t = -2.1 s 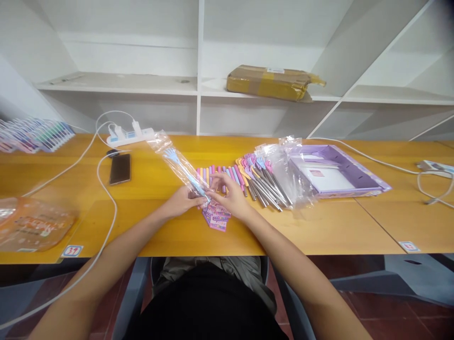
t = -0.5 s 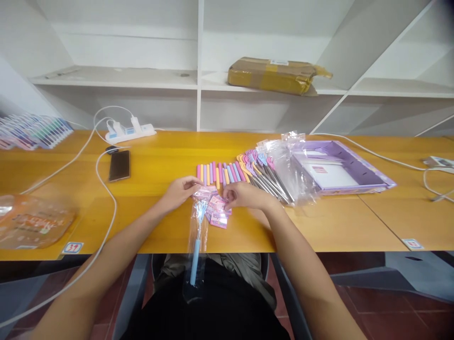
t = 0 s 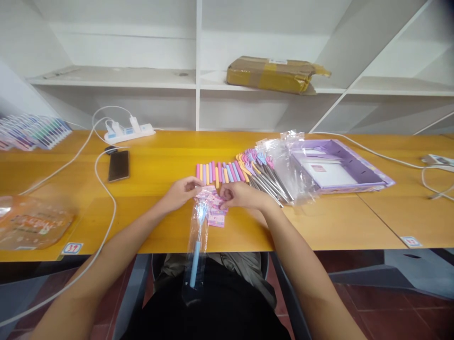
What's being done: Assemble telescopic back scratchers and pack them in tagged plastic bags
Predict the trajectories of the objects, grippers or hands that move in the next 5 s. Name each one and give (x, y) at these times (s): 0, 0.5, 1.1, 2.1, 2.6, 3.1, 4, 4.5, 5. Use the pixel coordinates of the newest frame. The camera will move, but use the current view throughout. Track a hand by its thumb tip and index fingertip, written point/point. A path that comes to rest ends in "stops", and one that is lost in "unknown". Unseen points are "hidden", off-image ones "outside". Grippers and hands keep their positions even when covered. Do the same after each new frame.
pink paper tag: (219, 199) (220, 196) (215, 180) (210, 189) (207, 191) (207, 192) (209, 192) (206, 190) (209, 192)
left hand: (203, 190)/(203, 187) (201, 183)/(199, 177) (205, 190)/(203, 187) (202, 187)/(208, 182) (200, 187)/(207, 180) (201, 187)/(207, 179) (207, 194)/(209, 175) (208, 197)/(207, 190) (210, 208)/(210, 193)
right hand: (222, 209)/(225, 201) (221, 200)/(230, 201) (217, 179)/(223, 189) (217, 184)/(211, 185) (215, 188)/(213, 194) (216, 185)/(213, 190) (216, 181)/(216, 183) (211, 193)/(210, 193) (214, 197)/(214, 182)

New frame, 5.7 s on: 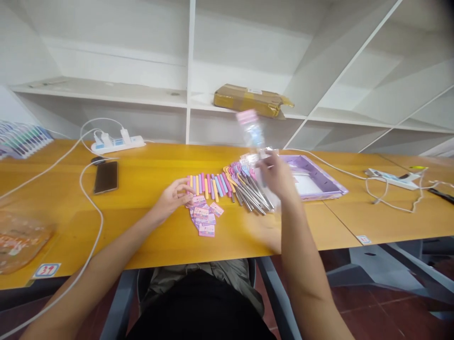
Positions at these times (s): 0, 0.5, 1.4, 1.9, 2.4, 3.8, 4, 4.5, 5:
blue back scratcher in clear bag: (260, 149) (282, 185) hidden hidden hidden hidden hidden hidden hidden
pink handle grip: (191, 182) (191, 182) (191, 182) (191, 182) (191, 182) (193, 188) stops
telescopic metal rod with pink claw: hidden hidden hidden hidden hidden (244, 175) (234, 183) (228, 183) (227, 181)
left hand: (194, 195)/(191, 181) (193, 199)/(194, 189) (189, 199)/(190, 196) (186, 190)/(191, 186) (186, 190)/(189, 187) (190, 192)/(196, 188) stops
right hand: (259, 164)/(260, 156) (282, 181)/(283, 181) (250, 168)/(249, 175) (236, 191)/(247, 191) (257, 177)/(256, 179) (259, 165)/(258, 172) (246, 170)/(245, 178) (242, 172)/(238, 179) (243, 171)/(238, 178)

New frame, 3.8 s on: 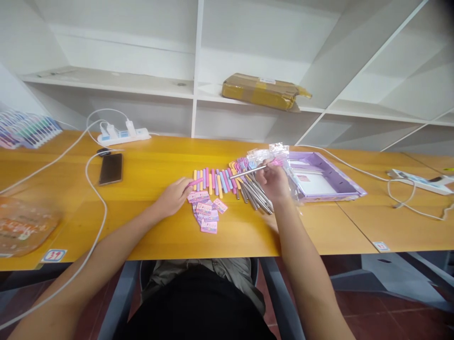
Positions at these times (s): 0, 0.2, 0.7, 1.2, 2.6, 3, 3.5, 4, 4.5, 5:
telescopic metal rod with pink claw: (250, 171) (239, 178) (233, 178) (232, 177) (229, 182) (229, 183) (225, 174) (224, 177) (221, 181) (221, 182)
left hand: (193, 186)/(199, 183) (195, 188)/(202, 185) (195, 188)/(201, 184) (194, 188)/(201, 185) (194, 193)/(201, 193) (195, 193)/(203, 192) (187, 180)/(187, 184) (188, 183)/(184, 191) (191, 187)/(187, 194) (193, 189)/(190, 196)
right hand: (267, 161)/(266, 168) (253, 165)/(252, 174) (248, 167)/(244, 174) (250, 166)/(244, 174) (241, 173)/(231, 183) (239, 174)/(228, 184) (244, 167)/(244, 169) (242, 170)/(241, 175) (235, 173)/(236, 179) (235, 174)/(235, 180)

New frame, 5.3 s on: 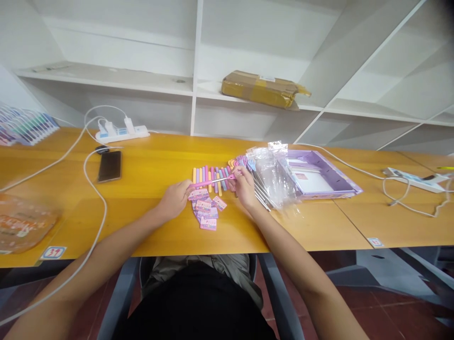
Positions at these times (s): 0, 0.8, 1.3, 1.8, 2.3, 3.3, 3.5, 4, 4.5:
pink handle grip: (198, 184) (194, 196) (169, 206) (140, 218) (144, 216) hidden hidden hidden (145, 219)
telescopic metal rod with pink claw: (222, 179) (214, 194) (217, 207) (242, 223) (240, 215) (208, 227) (206, 224) (236, 221) (249, 220)
left hand: (194, 187)/(191, 194) (194, 198)/(190, 202) (157, 207)/(163, 209) (140, 220)/(139, 221) (134, 218)/(138, 220) (186, 228)/(189, 229) (184, 223)/(183, 226) unknown
right hand: (235, 171)/(235, 176) (231, 193)/(228, 191) (279, 210)/(265, 203) (341, 234)/(332, 220) (333, 220)/(326, 212) (229, 228)/(223, 222) (236, 226)/(227, 222) (347, 236)/(337, 224) (352, 228)/(345, 233)

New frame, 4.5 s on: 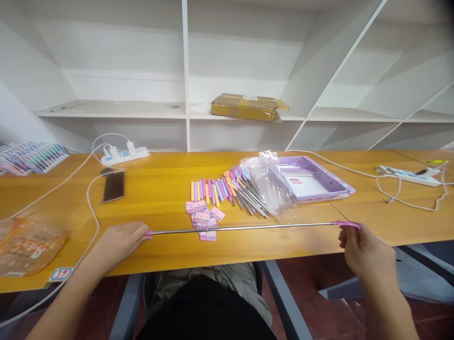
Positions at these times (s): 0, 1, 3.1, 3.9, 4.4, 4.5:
pink handle grip: (148, 233) (195, 239) (177, 236) (184, 214) (188, 202) (187, 202)
telescopic metal rod with pink claw: (245, 228) (208, 237) (215, 225) (198, 184) (202, 193) (202, 192)
left hand: (149, 234)/(142, 239) (197, 240)/(194, 243) (173, 239)/(179, 235) (190, 192)/(189, 199) (195, 199)/(195, 203) (194, 199)/(194, 203)
right hand: (346, 228)/(342, 234) (229, 236)/(228, 242) unknown

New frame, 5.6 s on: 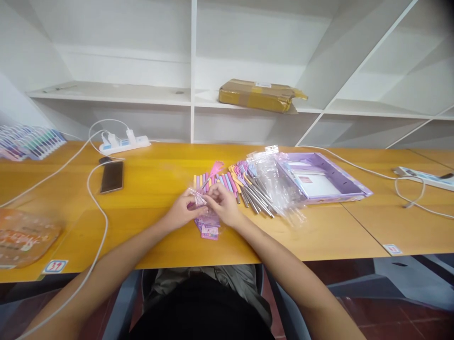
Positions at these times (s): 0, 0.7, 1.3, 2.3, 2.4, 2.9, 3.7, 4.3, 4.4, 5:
pink handle grip: hidden (223, 190) hidden hidden hidden hidden hidden hidden hidden (200, 192)
telescopic metal rod with pink claw: (207, 180) (240, 167) (207, 186) (210, 184) (211, 184) (205, 190) (207, 189) (206, 193) (203, 193) (176, 185)
clear plastic bag: (201, 199) (189, 190) (153, 174) (164, 181) (164, 181) (165, 181) (173, 178) (180, 183) (180, 183) (152, 178)
left hand: (208, 207)/(205, 207) (192, 189)/(191, 196) (162, 170)/(162, 180) (181, 178)/(177, 181) (181, 178)/(177, 181) (183, 178)/(179, 179) (180, 176)/(181, 180) (193, 188)/(194, 189) stops
right hand: (206, 192)/(211, 194) (239, 170)/(230, 179) (210, 189)/(209, 193) (213, 189)/(210, 192) (213, 189)/(210, 191) (208, 194)/(209, 201) stops

